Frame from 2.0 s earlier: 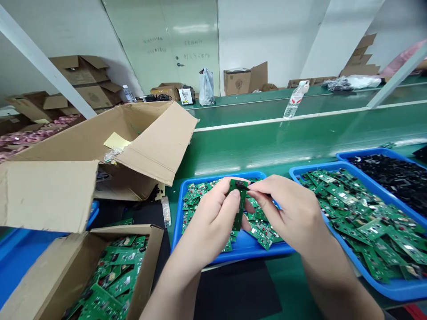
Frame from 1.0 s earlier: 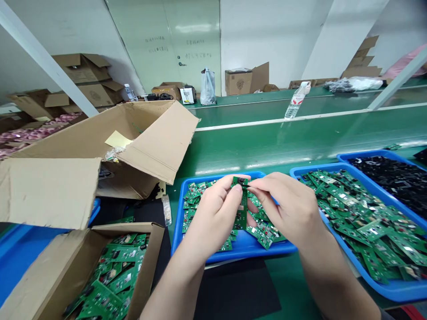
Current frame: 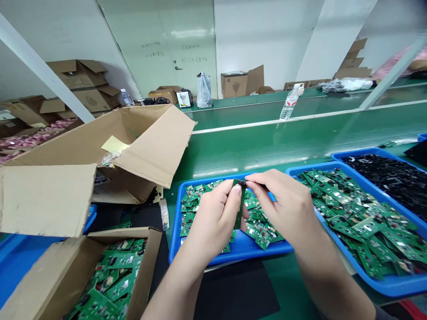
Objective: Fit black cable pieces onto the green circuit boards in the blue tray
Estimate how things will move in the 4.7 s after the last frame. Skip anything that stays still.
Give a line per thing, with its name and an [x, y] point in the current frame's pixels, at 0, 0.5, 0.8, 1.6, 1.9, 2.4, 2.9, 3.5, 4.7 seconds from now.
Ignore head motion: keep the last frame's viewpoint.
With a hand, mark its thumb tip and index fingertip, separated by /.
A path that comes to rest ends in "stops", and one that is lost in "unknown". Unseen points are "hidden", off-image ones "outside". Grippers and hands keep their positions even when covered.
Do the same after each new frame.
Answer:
green circuit board: [239, 203] [243, 187] [247, 188] [250, 188] [244, 187] [245, 187] [246, 188] [247, 188] [242, 186]
thin black strip: [254, 184] [260, 184] [252, 182] [261, 178] [256, 194] [268, 164] [260, 179] [270, 201] [255, 192]
left hand: [242, 185]/[244, 208] [244, 186]/[252, 199] [250, 188]/[252, 206] [248, 196]/[258, 181] [248, 195]/[253, 172] [248, 196]/[249, 173] [251, 197]/[252, 175] [247, 193]/[253, 175] [242, 188]/[249, 173]
right hand: [250, 183]/[246, 187] [257, 182]/[251, 186] [263, 176]/[249, 177] [273, 185]/[270, 153] [263, 192]/[260, 195] [268, 192]/[258, 197] [265, 192]/[253, 195] [274, 188]/[267, 183] [260, 200]/[244, 170]

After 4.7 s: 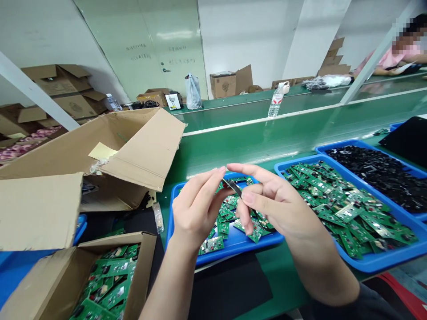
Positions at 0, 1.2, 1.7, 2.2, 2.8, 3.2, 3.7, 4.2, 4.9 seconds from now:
green circuit board: [225, 185] [233, 188] [241, 201] [239, 204] [235, 201] [235, 201] [252, 206] [238, 190] [229, 188]
thin black strip: [236, 189] [256, 194] [259, 190] [259, 193] [240, 183] [234, 174] [227, 165] [275, 216] [339, 226]
left hand: [227, 187]/[231, 172] [239, 193]/[251, 174] [237, 189]/[247, 174] [235, 188]/[243, 177] [237, 187]/[247, 187] [238, 195]/[244, 209] [253, 209]/[260, 229] [235, 200]/[249, 176] [233, 199]/[237, 170]
right hand: [241, 196]/[226, 170] [244, 190]/[238, 192] [247, 185]/[243, 192] [247, 186]/[243, 197] [257, 178]/[242, 183] [251, 185]/[239, 194] [270, 177]/[254, 168] [243, 190]/[237, 187] [257, 201]/[242, 193]

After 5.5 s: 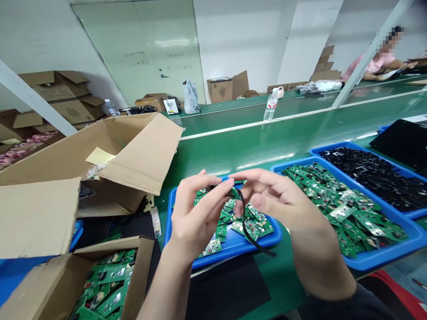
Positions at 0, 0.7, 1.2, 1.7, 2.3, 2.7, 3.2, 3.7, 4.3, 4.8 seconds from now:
green circuit board: [231, 193] [234, 197] [228, 192] [228, 192] [228, 192] [228, 195] [228, 193] [224, 195] [219, 196] [219, 200]
thin black strip: [246, 229] [267, 232] [274, 233] [281, 234] [234, 190] [231, 192] hidden hidden [288, 156] [249, 195]
left hand: [224, 195]/[234, 185] [223, 198]/[237, 190] [227, 199]/[231, 179] [229, 200]/[229, 179] [235, 206]/[234, 176] [227, 201]/[243, 179] [228, 197]/[240, 180] [226, 193]/[232, 183] [209, 190]/[212, 176] [203, 191]/[207, 179]
right hand: [247, 196]/[232, 180] [238, 199]/[229, 195] [232, 196]/[228, 192] [233, 201]/[236, 199] [236, 199]/[236, 205] [235, 195]/[231, 206] [235, 190]/[234, 202] [230, 188]/[231, 198] [276, 161]/[287, 157] [228, 209]/[248, 200]

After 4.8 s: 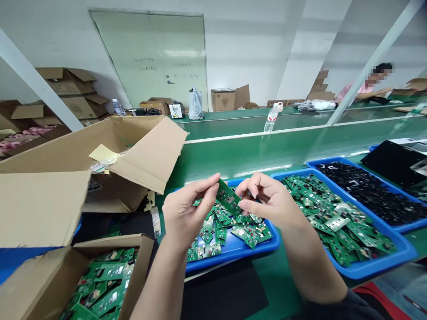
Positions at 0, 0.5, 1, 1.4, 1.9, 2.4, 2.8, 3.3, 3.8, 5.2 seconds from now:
green circuit board: [230, 197] [230, 199] [233, 188] [309, 197] hidden hidden hidden hidden hidden hidden
thin black strip: [257, 195] [250, 195] [254, 179] [313, 194] [376, 210] [292, 168] [239, 176] [236, 178] [221, 183] [228, 189]
green circuit board: hidden hidden hidden hidden hidden hidden [209, 186] [212, 175] [205, 176] [205, 194]
left hand: [215, 188]/[221, 176] [218, 186]/[223, 182] [223, 180]/[220, 175] [211, 212]/[206, 207] [201, 212]/[203, 208] [204, 206]/[206, 209] [206, 179]/[207, 175] [208, 173]/[201, 163] [211, 175]/[197, 169] [233, 192]/[224, 175]
right hand: [237, 206]/[255, 200] [238, 205]/[252, 194] [238, 190]/[251, 178] [310, 196]/[323, 197] [358, 203]/[364, 204] [291, 172]/[282, 163] [231, 186]/[231, 169] [228, 188]/[227, 171] [231, 186]/[219, 184] [232, 197]/[224, 192]

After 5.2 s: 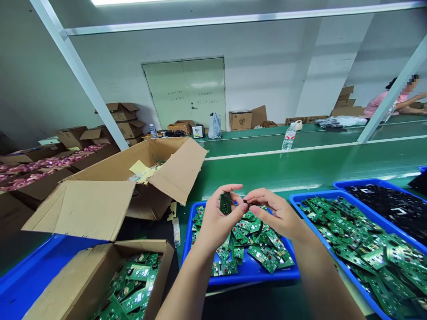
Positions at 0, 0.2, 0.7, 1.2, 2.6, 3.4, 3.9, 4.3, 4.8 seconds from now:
thin black strip: [246, 202] [246, 203] [258, 227] [252, 207] [249, 204] [249, 202] [251, 201] [249, 199] [251, 186]
green circuit board: [225, 204] [226, 204] [225, 202] [226, 203] [238, 214] [239, 213] [243, 212] [245, 213] [242, 197]
left hand: [249, 203]/[242, 189] [250, 205]/[244, 190] [247, 202]/[240, 187] [239, 199]/[241, 190] [243, 205]/[257, 196] [244, 201]/[257, 196] [248, 202]/[259, 194] [251, 202]/[256, 223] [245, 205]/[248, 182]
right hand: [249, 208]/[242, 204] [250, 208]/[243, 204] [253, 203]/[246, 203] [258, 210]/[258, 217] [254, 206]/[252, 212] [253, 205]/[251, 211] [257, 199]/[251, 202] [255, 197]/[248, 197] [258, 200]/[254, 202]

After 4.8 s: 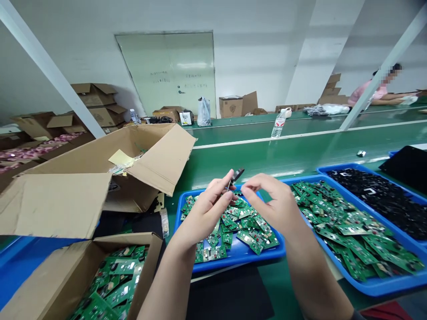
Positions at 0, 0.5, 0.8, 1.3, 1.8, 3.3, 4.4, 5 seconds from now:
thin black strip: [238, 174] [228, 168] [246, 168] [240, 209] [263, 222] [244, 194] [241, 188] [243, 186]
green circuit board: [230, 186] [231, 189] [231, 190] [224, 183] [235, 190] [237, 191] [241, 200] [234, 199]
left hand: [232, 194]/[236, 170] [236, 198]/[241, 177] [235, 198]/[241, 176] [226, 191]/[229, 171] [231, 193]/[242, 183] [239, 202]/[244, 179] [238, 202]/[250, 178] [236, 189]/[249, 192]
right hand: [246, 188]/[242, 190] [244, 189]/[240, 186] [244, 190]/[240, 194] [251, 194]/[238, 194] [241, 196]/[236, 183] [247, 195]/[240, 198] [248, 189]/[243, 193] [254, 185]/[243, 184]

